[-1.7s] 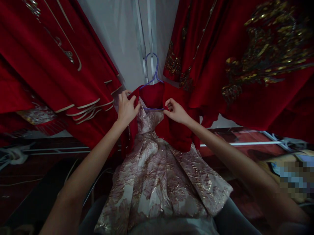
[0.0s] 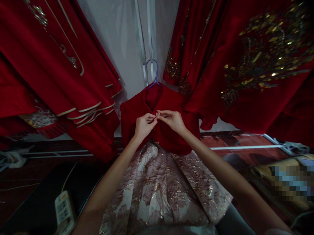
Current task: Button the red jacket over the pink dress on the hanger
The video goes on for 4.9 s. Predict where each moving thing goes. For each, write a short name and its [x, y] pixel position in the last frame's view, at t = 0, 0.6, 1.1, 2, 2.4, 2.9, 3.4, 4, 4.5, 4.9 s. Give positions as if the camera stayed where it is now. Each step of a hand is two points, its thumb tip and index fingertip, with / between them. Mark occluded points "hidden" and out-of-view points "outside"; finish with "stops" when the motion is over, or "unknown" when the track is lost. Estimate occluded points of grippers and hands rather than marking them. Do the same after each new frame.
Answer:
left hand: [156, 120]/[156, 118] [159, 117]/[160, 117] [149, 125]/[159, 125] [137, 124]/[138, 122] [134, 121]/[137, 123] [138, 123]/[139, 123] [141, 126]/[140, 125] [144, 141]/[141, 136] [150, 147]/[150, 140] [150, 144]/[146, 138]
right hand: [158, 118]/[157, 111] [159, 128]/[164, 112] [166, 138]/[162, 127] [146, 134]/[149, 128] [143, 125]/[145, 122] [142, 124]/[142, 122] [143, 124]/[142, 122] [160, 142]/[159, 139] [156, 143]/[159, 143] [161, 139]/[163, 134]

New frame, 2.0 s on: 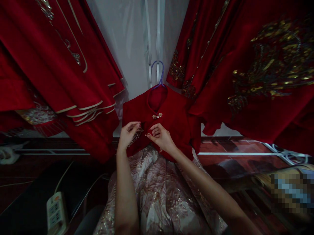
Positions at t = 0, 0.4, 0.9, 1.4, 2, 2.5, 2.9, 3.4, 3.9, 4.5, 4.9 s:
left hand: [140, 126]/[140, 123] [136, 122]/[138, 125] [140, 124]/[141, 125] [142, 128]/[142, 127] [145, 143]/[142, 138] [151, 150]/[151, 143] [152, 146]/[148, 140] [151, 149]/[150, 142] [150, 145]/[151, 143] [148, 144]/[149, 140] [152, 145]/[149, 142]
right hand: [148, 136]/[151, 130] [145, 126]/[147, 123] [145, 125]/[144, 124] [146, 125]/[145, 124] [161, 145]/[160, 142] [158, 146]/[161, 146] [164, 142]/[166, 137] [155, 144]/[155, 142] [155, 143]/[153, 141] [157, 146]/[156, 139] [161, 142]/[158, 137]

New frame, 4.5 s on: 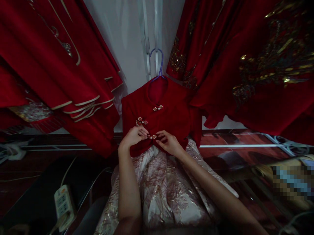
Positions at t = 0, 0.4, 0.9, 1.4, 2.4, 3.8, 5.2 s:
red jacket with jeweled buttons: [159, 116] [158, 116] [159, 116] [159, 116] [159, 117] [164, 118] [165, 97]
left hand: [147, 138]/[148, 135] [151, 139]/[149, 136] [152, 138]/[150, 137] [151, 135]/[150, 135] [141, 122]/[143, 122] [160, 110]/[160, 109] [121, 96]/[122, 91]
right hand: [157, 140]/[156, 133] [161, 136]/[158, 131] [157, 139]/[155, 135] [156, 139]/[155, 135] [159, 137]/[160, 136] [177, 148]/[178, 143] [188, 93]/[194, 91]

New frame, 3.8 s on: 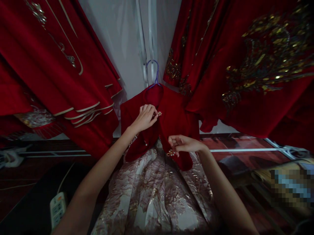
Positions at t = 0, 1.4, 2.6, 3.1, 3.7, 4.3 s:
red jacket with jeweled buttons: [159, 123] [160, 103] [196, 147] stops
pink brocade dress: [158, 180] [158, 180] [164, 172] [165, 179] [165, 177] [166, 176]
left hand: [157, 115]/[157, 114] [120, 102]/[121, 98] [122, 105]/[123, 105] [156, 119]/[155, 121] [162, 126]/[160, 128] [169, 126]/[167, 127]
right hand: [173, 152]/[174, 147] [183, 99]/[188, 97] [196, 100]/[197, 102] [182, 116]/[181, 118] [205, 108]/[205, 108] [191, 97]/[189, 97]

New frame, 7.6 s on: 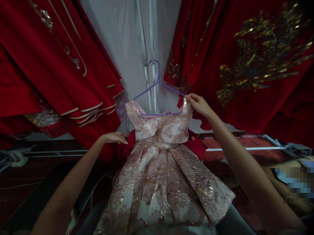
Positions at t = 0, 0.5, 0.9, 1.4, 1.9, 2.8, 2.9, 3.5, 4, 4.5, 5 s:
red jacket with jeweled buttons: [195, 144] [196, 145] [123, 130] [133, 126] [137, 123] [144, 113] [147, 111] [157, 111] [158, 120] stops
pink brocade dress: [162, 169] [163, 169] [164, 168] [164, 168] [162, 179] stops
left hand: [127, 144]/[131, 140] [125, 128]/[123, 129] [123, 100]/[121, 104] [132, 101]/[132, 106] [131, 91]/[132, 93] [137, 102]/[136, 103] [138, 102]/[137, 104] [143, 107]/[142, 107] [149, 112]/[147, 111] [154, 113]/[155, 113] [156, 118]/[156, 116]

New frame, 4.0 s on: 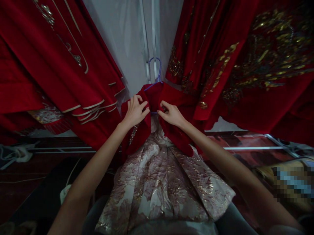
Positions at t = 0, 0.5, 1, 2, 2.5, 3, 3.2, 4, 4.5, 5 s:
left hand: [150, 109]/[149, 109] [156, 111]/[157, 111] [157, 116]/[158, 113] [159, 114]/[157, 112] [159, 115]/[160, 113] [159, 115]/[160, 111] [154, 115]/[154, 111] [151, 126]/[149, 125] [146, 128]/[145, 127] [145, 126]/[143, 122]
right hand: [159, 111]/[161, 111] [166, 113]/[165, 111] [163, 115]/[164, 112] [161, 111]/[162, 110] [161, 113]/[161, 108] [161, 114]/[163, 106] [160, 126]/[167, 108] [155, 130]/[156, 127] [151, 132]/[153, 128] [149, 124]/[148, 122]

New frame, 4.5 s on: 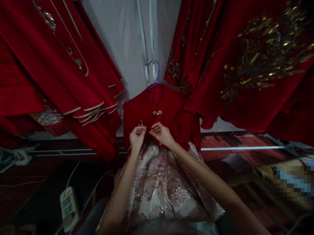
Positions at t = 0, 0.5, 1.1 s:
right hand: [150, 132]/[152, 129] [149, 125]/[148, 123] [146, 123]/[145, 121]

